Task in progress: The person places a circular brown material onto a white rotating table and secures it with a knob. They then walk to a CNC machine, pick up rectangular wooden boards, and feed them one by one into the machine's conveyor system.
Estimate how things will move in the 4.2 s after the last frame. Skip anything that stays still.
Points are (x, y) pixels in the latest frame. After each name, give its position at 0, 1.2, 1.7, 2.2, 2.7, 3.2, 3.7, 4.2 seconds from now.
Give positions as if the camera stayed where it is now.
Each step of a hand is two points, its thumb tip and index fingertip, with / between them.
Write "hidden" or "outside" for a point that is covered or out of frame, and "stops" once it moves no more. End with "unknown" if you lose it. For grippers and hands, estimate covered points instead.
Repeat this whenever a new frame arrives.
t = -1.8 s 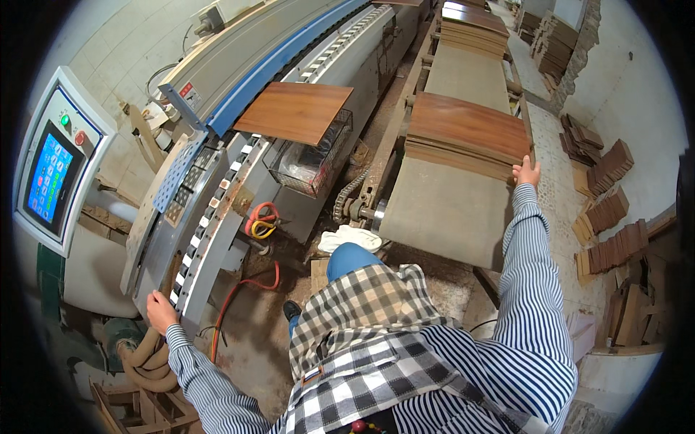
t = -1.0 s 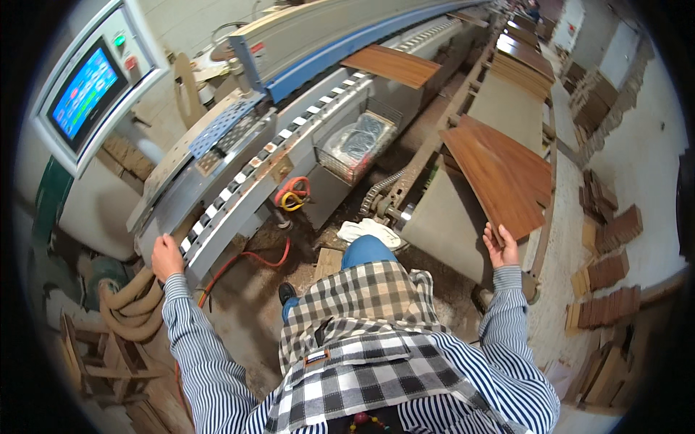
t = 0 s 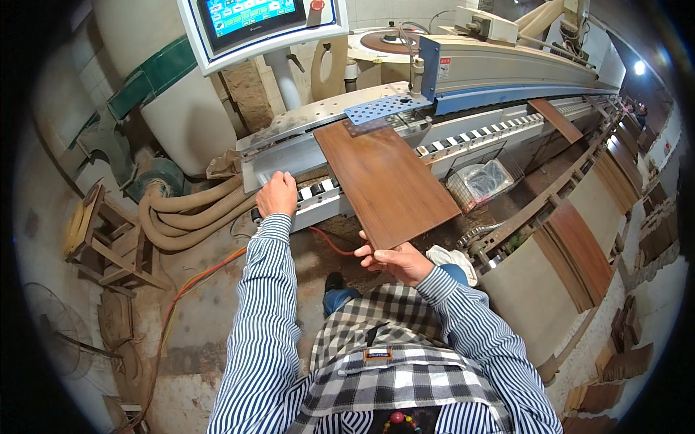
brown rectangular wooden board: (384, 182) (449, 162) (607, 121) stops
brown rectangular wooden board: (581, 247) (581, 247) (581, 247) (579, 249) (577, 261) (535, 228) (401, 184) (378, 180)
left hand: (288, 173)/(283, 184) (285, 174)/(279, 184) (279, 173)/(272, 182) (275, 172)/(267, 181) (275, 175)/(269, 185) (284, 174)/(279, 183) stops
right hand: (380, 249)/(365, 239) (436, 216)/(426, 219) (532, 241)/(526, 236) (596, 297)/(599, 300) (574, 319)/(572, 318) (545, 301)/(543, 290) (422, 240)/(408, 235) (371, 247)/(359, 248)

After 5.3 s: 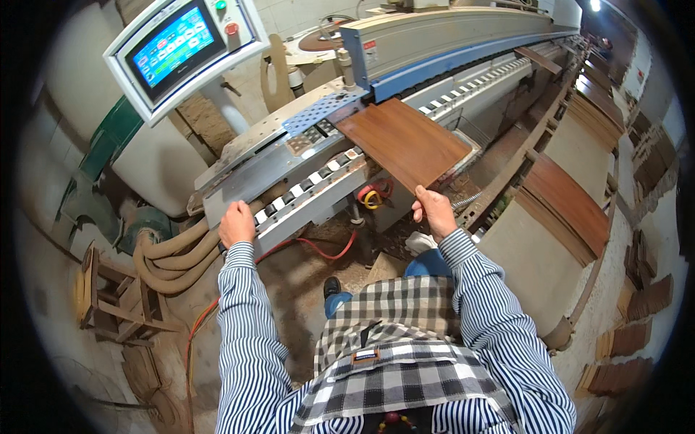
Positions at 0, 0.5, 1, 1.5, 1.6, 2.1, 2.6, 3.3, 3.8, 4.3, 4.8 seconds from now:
brown rectangular wooden board: (403, 142) (498, 88) (498, 88) (498, 88) (498, 88) (498, 88) (498, 88) (498, 88) (498, 88) hidden hidden
brown rectangular wooden board: (569, 201) (569, 201) (567, 201) (560, 221) (553, 218) (395, 193) (302, 197) (333, 179) (392, 147) (493, 94) (493, 94)
right hand: (419, 187)/(414, 204) (576, 240)/(583, 244) (592, 255)/(593, 255) (559, 267)/(553, 264) (550, 268)/(545, 261) (454, 247)/(446, 235) (329, 264)/(318, 253) (354, 242)/(347, 239) (407, 201)/(401, 212) (551, 228)/(561, 226) (590, 252)/(592, 254)

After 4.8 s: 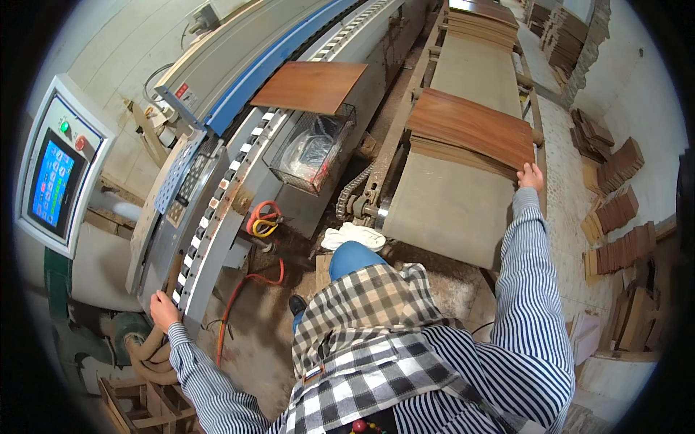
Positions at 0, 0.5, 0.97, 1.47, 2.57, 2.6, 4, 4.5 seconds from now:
brown rectangular wooden board: (474, 128) (455, 180) (216, 266) (146, 316) (178, 242) (180, 238) (312, 66) (312, 66)
brown rectangular wooden board: hidden (456, 142) (456, 142) (456, 142) (456, 142) (456, 142) (471, 132) (464, 156)
right hand: (527, 164)/(531, 164) (491, 220)/(488, 212) (367, 241)/(359, 229) (244, 314)/(236, 302) (275, 239)/(279, 248) (277, 234)/(282, 244) (522, 177)/(523, 178) (479, 198)/(476, 194)

